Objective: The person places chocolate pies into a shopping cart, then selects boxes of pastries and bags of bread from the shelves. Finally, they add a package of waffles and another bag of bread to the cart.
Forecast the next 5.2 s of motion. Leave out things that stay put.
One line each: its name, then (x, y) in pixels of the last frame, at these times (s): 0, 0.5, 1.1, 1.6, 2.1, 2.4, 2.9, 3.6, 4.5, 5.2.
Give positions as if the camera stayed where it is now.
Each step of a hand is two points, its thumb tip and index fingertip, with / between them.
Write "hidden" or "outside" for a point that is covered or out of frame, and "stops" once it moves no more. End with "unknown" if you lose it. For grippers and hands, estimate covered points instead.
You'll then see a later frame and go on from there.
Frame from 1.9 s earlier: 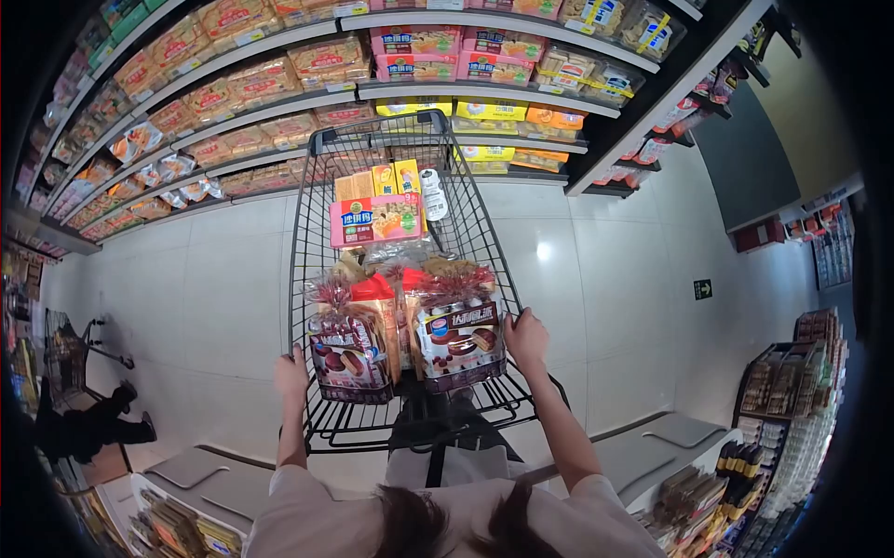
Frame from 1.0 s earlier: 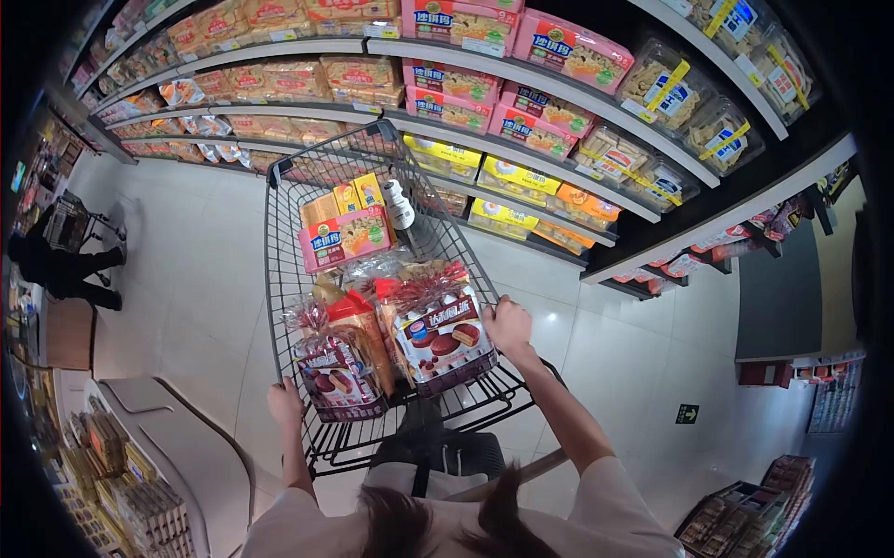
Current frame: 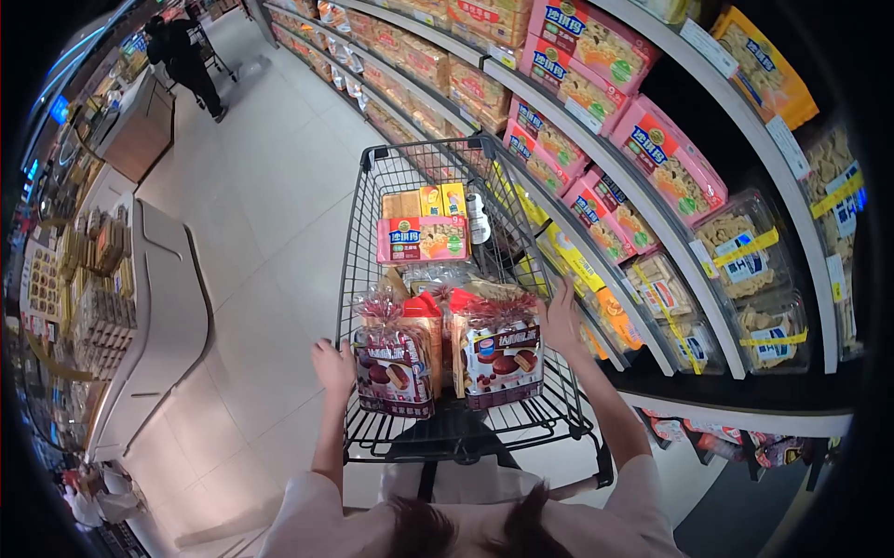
black wire shopping cart: (444, 293) (453, 273) (453, 273) (453, 273) (453, 273) (453, 273) (453, 273) (453, 273) (453, 273) (445, 259)
pink sachima pastry pack: (423, 240) (423, 244) (414, 236) (427, 223) (530, 145) (622, 115) (665, 118) (684, 119) (710, 130) (711, 122)
left hand: (343, 342)/(328, 342) (428, 256)/(407, 234) (394, 219)/(379, 232) (401, 212)/(382, 228) (500, 139)/(488, 139) (612, 86)/(602, 62) (649, 92)/(646, 73) (663, 86)/(653, 70) (703, 88)/(678, 61) (348, 339)/(353, 352)
right hand: (543, 300)/(563, 280) (458, 229)/(479, 213) (458, 210)/(460, 221) (461, 198)/(466, 214) (633, 148)/(633, 135) (727, 182)/(733, 158) (757, 185)/(767, 176) (760, 179)/(770, 156) (765, 166)/(770, 159) (594, 291)/(602, 273)

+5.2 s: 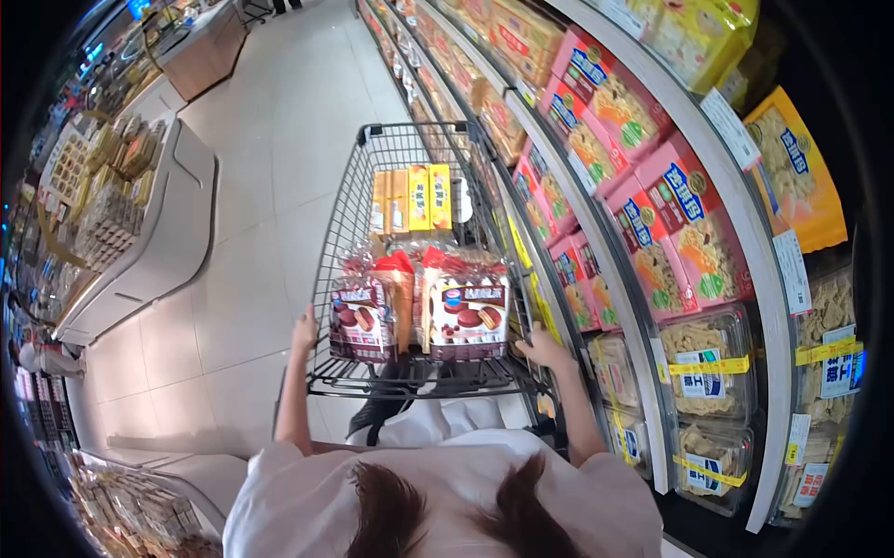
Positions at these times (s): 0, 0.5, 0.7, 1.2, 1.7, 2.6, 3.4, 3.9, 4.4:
black wire shopping cart: (419, 265) (410, 253) (404, 240) (378, 215) (348, 187) (355, 110) (353, 78) (354, 59) (354, 59)
clear cracker pack with rounded red label: (476, 14) (476, 14) (476, 14) (476, 14) (476, 14) (476, 14) (476, 14) (479, 3) (495, 18)
left hand: (307, 306)/(309, 318) (297, 292)/(305, 311) (286, 284)/(297, 300) (275, 250)/(260, 253) (242, 323)/(239, 323) (275, 166)/(273, 165) (376, 33)/(371, 40) outside outside
right hand: (521, 340)/(539, 327) (498, 325)/(522, 316) (456, 336)/(494, 307) (436, 387)/(446, 382) (409, 326)/(424, 322) (423, 130)/(425, 128) (398, 72)/(404, 58) outside (494, 12)/(511, 0)

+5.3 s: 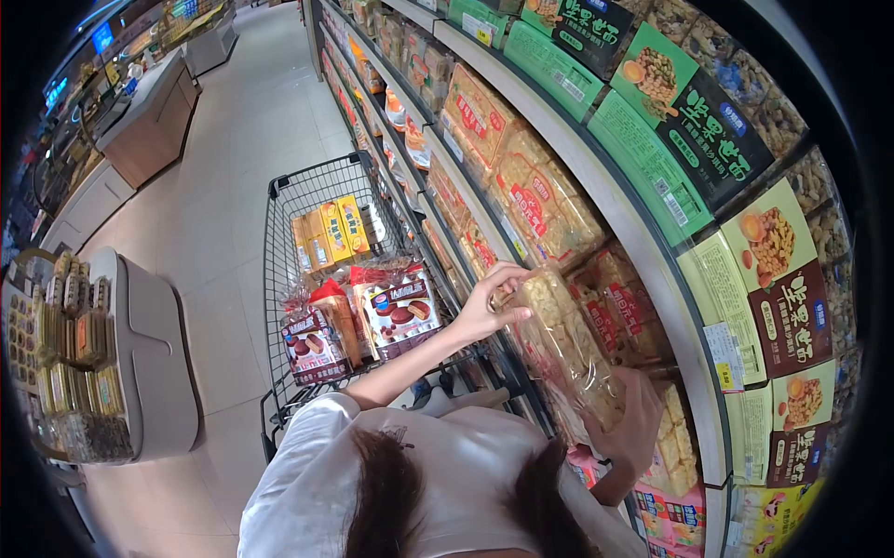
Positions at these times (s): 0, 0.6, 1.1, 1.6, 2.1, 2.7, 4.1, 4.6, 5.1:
black wire shopping cart: (349, 286) (349, 286) (349, 286) (342, 281) (347, 269) (341, 257) (332, 214) stops
clear cracker pack with rounded red label: (567, 349) (455, 349) (351, 307) (340, 302) (325, 282) (325, 282) (321, 221) stops
left hand: (531, 316)/(530, 274) (394, 315)/(397, 312) (356, 251)/(335, 248) (357, 312)/(337, 285) (303, 307)/(281, 294) (306, 314)/(283, 300) (307, 190)/(299, 183) (441, 97)/(441, 77) (450, 101)/(450, 86)
right hand: (589, 415)/(615, 374) (488, 318)/(501, 277) (399, 309)/(400, 311) (397, 340)/(403, 327) (483, 365)/(485, 356) (470, 346)/(467, 344) (455, 245)/(462, 252) (490, 125)/(520, 105) (488, 135)/(521, 111)

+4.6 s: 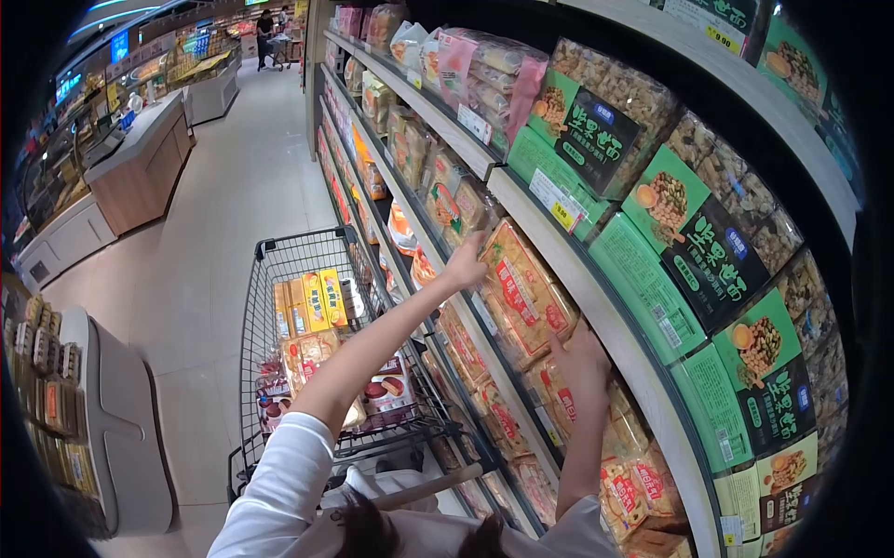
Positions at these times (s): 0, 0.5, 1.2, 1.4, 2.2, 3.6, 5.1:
clear cracker pack with rounded red label: (316, 370) (316, 370) (316, 370) (316, 370) (316, 370) (316, 370) (302, 331)
cracker pack with red stripe label: (524, 293) (519, 288) (418, 321) (383, 352) (304, 288) (291, 299) (283, 282)
left hand: (483, 262)/(483, 232) (488, 262)/(488, 238) (383, 323)/(382, 290) (343, 340)/(342, 322) (280, 280)/(290, 286) (284, 334)/(272, 312) (290, 339)/(283, 326)
right hand: (555, 333)/(589, 307) (542, 329)/(579, 299) (442, 358)/(454, 318) (414, 341)/(426, 312) (323, 285)/(322, 286) (302, 320)/(311, 324) (311, 307)/(314, 306)

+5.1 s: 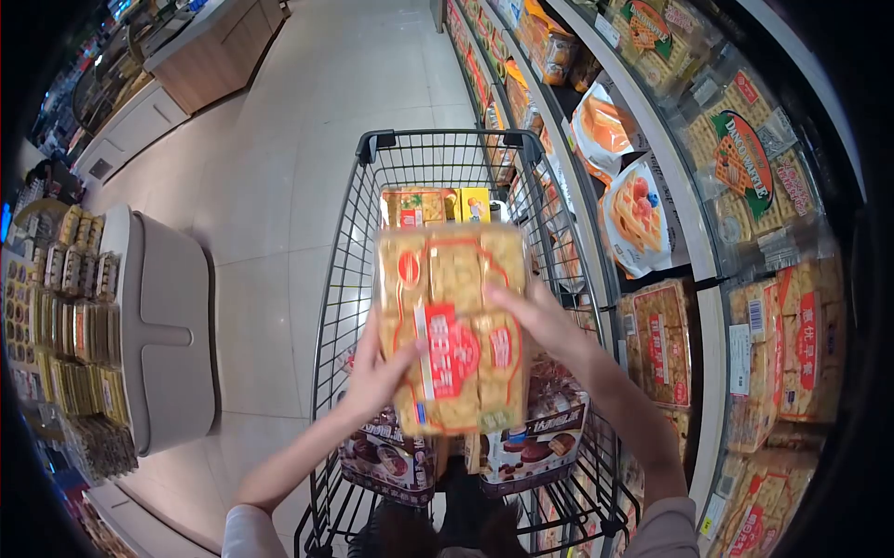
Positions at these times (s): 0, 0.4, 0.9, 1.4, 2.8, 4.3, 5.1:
black wire shopping cart: (454, 328) (454, 328) (454, 328) (461, 340) (443, 229) (460, 133) (454, 142)
clear cracker pack with rounded red label: (453, 332) (424, 234) (405, 251) (408, 110) stops
left hand: (421, 343)/(405, 301) (417, 292)/(394, 263) (418, 339)/(393, 305) (333, 470)/(310, 430) (321, 490)/(315, 483) (345, 256)/(338, 246) (353, 251)/(347, 243)
right hand: (489, 288)/(480, 270) (409, 278)/(442, 252) (404, 293)/(429, 263) (594, 437)/(608, 396) (592, 493)/(605, 478) (610, 248)/(611, 247) (613, 254)/(617, 241)

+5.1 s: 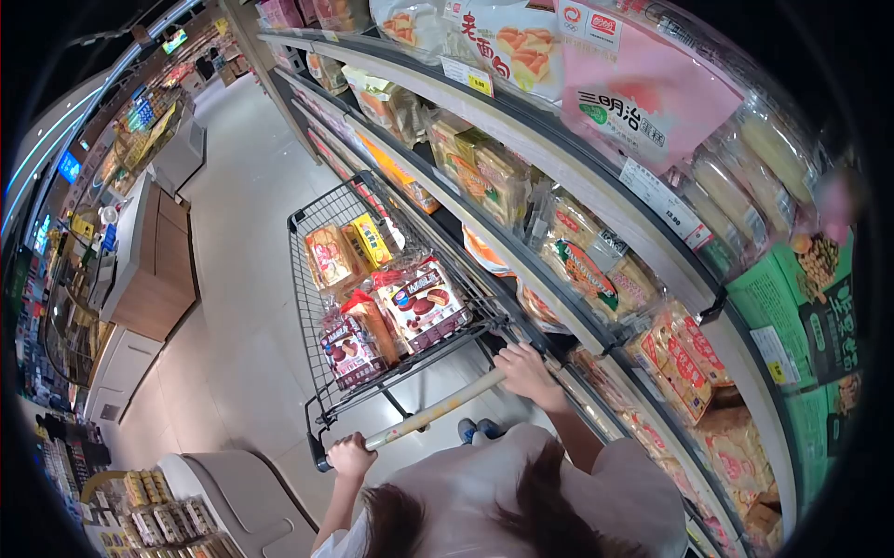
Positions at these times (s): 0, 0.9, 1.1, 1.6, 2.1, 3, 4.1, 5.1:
black wire shopping cart: (377, 290) (367, 279) (367, 279) (367, 279) (367, 279) (367, 279) (345, 270) (345, 235)
clear cracker bag with green-orange label: (590, 265) (589, 259) (588, 259) (579, 254) (475, 277) (307, 297) (308, 292) (306, 266)
left hand: (366, 448)/(361, 447) (508, 252)/(501, 213) (544, 251)/(533, 208) (541, 262)/(530, 229) (441, 289)/(422, 244) (329, 300)/(310, 293) (343, 305)/(311, 289) (425, 177)/(407, 160)
right hand: (507, 375)/(505, 368) (630, 316)/(666, 313) (627, 335)/(651, 327) (619, 324)/(630, 323) (579, 339)/(590, 337) (327, 363)/(331, 350) (342, 339)/(348, 333) (522, 244)/(530, 221)

